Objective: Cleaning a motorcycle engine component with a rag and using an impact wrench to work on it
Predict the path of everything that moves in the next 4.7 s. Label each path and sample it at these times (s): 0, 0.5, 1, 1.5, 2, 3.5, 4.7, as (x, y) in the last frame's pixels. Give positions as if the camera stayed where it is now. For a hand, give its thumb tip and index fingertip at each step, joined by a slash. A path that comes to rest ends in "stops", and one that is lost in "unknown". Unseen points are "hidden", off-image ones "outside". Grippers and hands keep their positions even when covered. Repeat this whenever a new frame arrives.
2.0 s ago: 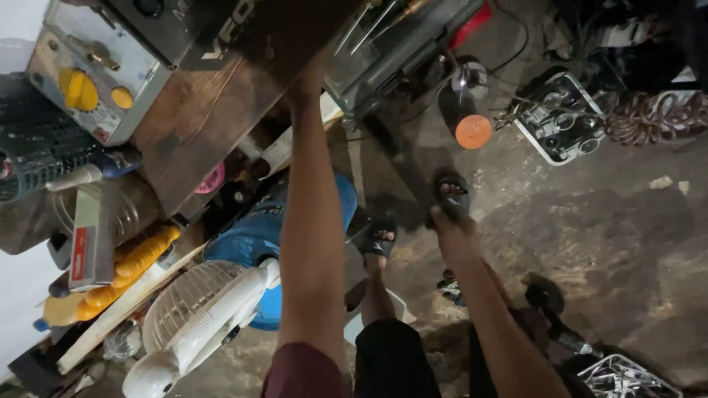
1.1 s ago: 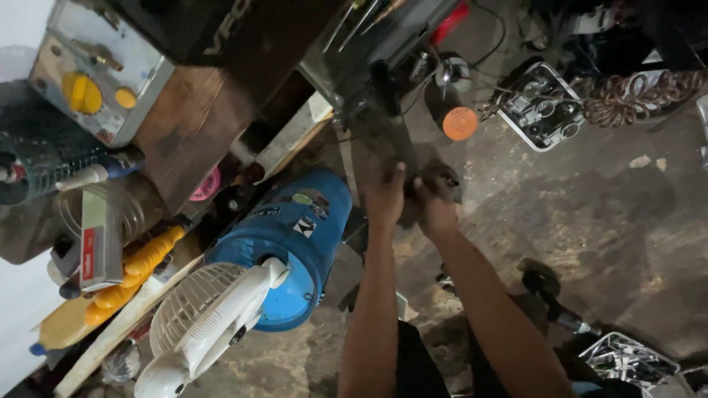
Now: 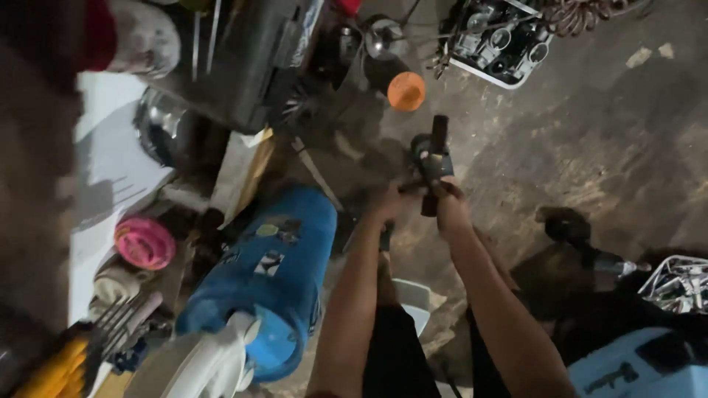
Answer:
long flat dark metal tool: (435, 166) (455, 113) (421, 162) (350, 373) outside outside outside
jar with orange lid: (398, 85) (401, 91) (392, 227) outside outside (63, 368) (66, 365)
left hand: (422, 187)/(413, 179) (412, 90)/(404, 88) (428, 227)/(369, 217) outside outside (71, 368)/(29, 386) (85, 354)/(33, 397)
right hand: (433, 182)/(431, 183) (460, 132)/(450, 132) (426, 192)/(448, 179) (377, 385)/(360, 364) outside outside outside

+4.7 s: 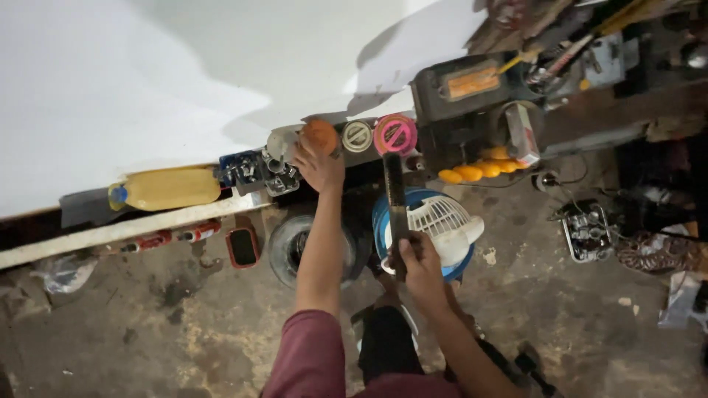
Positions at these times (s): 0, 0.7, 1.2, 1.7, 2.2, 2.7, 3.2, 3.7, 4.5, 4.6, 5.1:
long flat dark metal tool: (396, 214) (458, 253) (533, 278) (571, 287) (629, 208) (687, 220) (679, 248) (649, 280) (533, 174) (534, 167) hidden
left hand: (343, 145)/(301, 133) (347, 234)/(328, 231) (424, 260)/(420, 246) (530, 334)/(515, 319) (577, 297)/(552, 290) (639, 117)/(625, 114) (610, 110)/(607, 103) (632, 177)/(618, 175) (532, 228)/(522, 228) (522, 229)/(514, 227) (550, 234)/(534, 232)
right hand: (405, 239)/(402, 236) (471, 289)/(464, 284) (555, 313)/(543, 296) (563, 305)/(554, 297) (605, 237)/(600, 231) (669, 245)/(655, 238) (672, 260)/(653, 258) (648, 288)/(629, 287) (530, 186)/(522, 193) (531, 178)/(523, 185) (503, 256)/(510, 248)

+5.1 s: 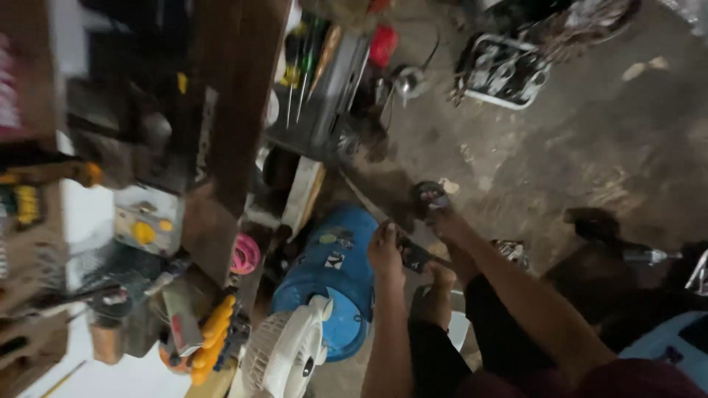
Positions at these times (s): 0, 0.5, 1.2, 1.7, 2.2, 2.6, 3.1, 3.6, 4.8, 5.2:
left hand: (390, 224)/(388, 222) (433, 286)/(416, 270) (461, 347)/(453, 326) (566, 194)/(509, 185) (669, 45)/(557, 88) outside/(571, 72) (522, 86)/(593, 71) (522, 216)/(626, 197) (563, 369)/(555, 367) (570, 384)/(558, 374)
right hand: (426, 218)/(425, 203) (435, 280)/(435, 267) (475, 368)/(472, 343) (686, 125)/(660, 117) outside outside outside (687, 215)/(653, 203) outside outside

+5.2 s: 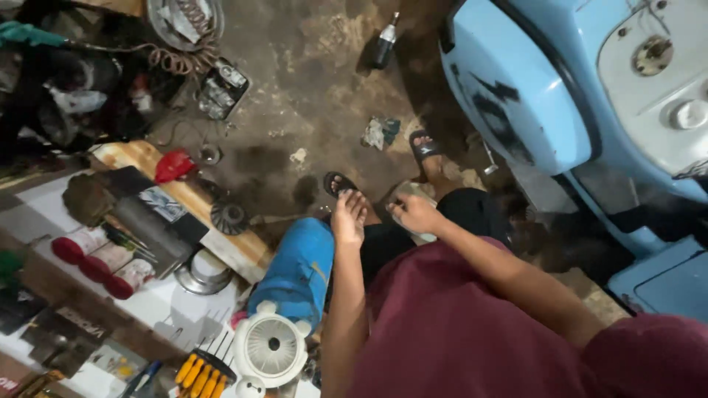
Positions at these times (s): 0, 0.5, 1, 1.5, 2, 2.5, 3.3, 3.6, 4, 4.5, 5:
dirty white and blue rag: (381, 133) (381, 133) (383, 126) (345, 118) (333, 131) (348, 114) (342, 124) (346, 119) (347, 121) (316, 123) (315, 124)
cordless impact wrench: (384, 46) (384, 46) (384, 46) (384, 46) (384, 46) (384, 46) (384, 46) (379, 37) (378, 43) (341, 109) (342, 148)
chrome socket: (396, 17) (396, 17) (396, 17) (396, 17) (396, 17) (396, 17) (396, 17) (395, 3) (383, 11) (320, 105) hidden
left hand: (341, 191)/(351, 189) (364, 151)/(367, 154) (338, 122)/(347, 120) (330, 117)/(338, 114) (320, 120)/(317, 118) (335, 128)/(332, 122) (321, 128)/(328, 119) (324, 119)/(329, 113) (329, 119)/(330, 113) (298, 138)/(299, 126) (324, 122)/(322, 123)
right hand: (391, 205)/(397, 205) (392, 146)/(395, 143) (374, 144)/(379, 137) (352, 104)/(350, 109) (347, 142)/(340, 134) (355, 128)/(353, 120) (340, 62)/(349, 42) (366, 21)/(396, 6) (371, 37)/(395, 14) (351, 115)/(335, 91) (345, 158)/(338, 135)

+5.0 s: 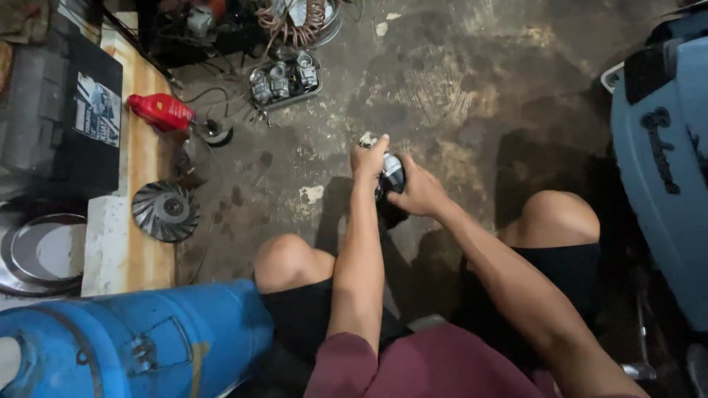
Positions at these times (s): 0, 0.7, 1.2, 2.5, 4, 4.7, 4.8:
dirty white and blue rag: (368, 146) (360, 139) (375, 145) (413, 137) (426, 169) (402, 157) (399, 154)
cordless impact wrench: (392, 182) (407, 195) (404, 189) (426, 183) (433, 176) (420, 190) (418, 186)
chrome socket: hidden hidden hidden (425, 131) (445, 153) (437, 143) (435, 142)
left hand: (387, 139)/(380, 146) (336, 107)/(348, 125) (359, 102)/(368, 116) (387, 127)/(419, 112) (454, 165)/(436, 142) (413, 135)/(411, 146) (409, 130)/(407, 142)
right hand: (388, 196)/(398, 160) (405, 205)/(413, 170) (399, 203)/(413, 172) (431, 143)/(423, 136) (438, 127)/(432, 156) (425, 151)/(434, 169) (425, 148)/(431, 167)

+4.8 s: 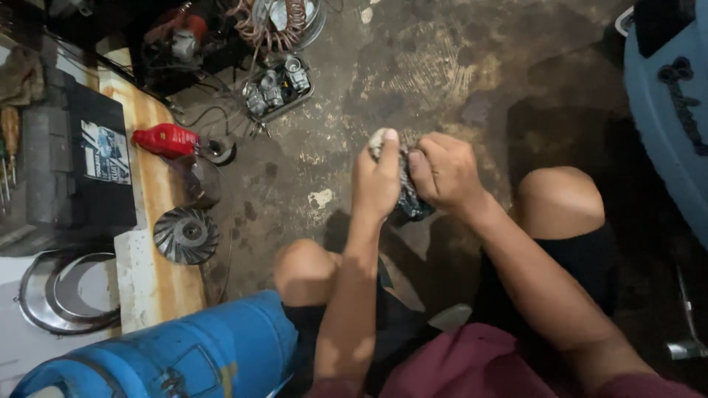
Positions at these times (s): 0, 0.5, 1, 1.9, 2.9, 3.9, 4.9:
dirty white and blue rag: (389, 160) (388, 202) (393, 187) (398, 177) (394, 188) (424, 146) (451, 141)
chrome socket: (419, 150) (408, 146) (373, 139) (384, 132) (370, 127) (401, 157) (424, 147)
left hand: (394, 135)/(397, 145) (369, 141)/(395, 146) (346, 137)/(385, 134) (366, 135)/(383, 132) (354, 134)/(359, 119) (405, 150)/(404, 141) (423, 157)/(412, 137)
right hand: (414, 153)/(425, 169) (414, 153)/(416, 137) (385, 200)/(412, 147) (422, 135)/(414, 133) (402, 182)/(385, 156) (418, 145)/(420, 148) (442, 117)/(440, 127)

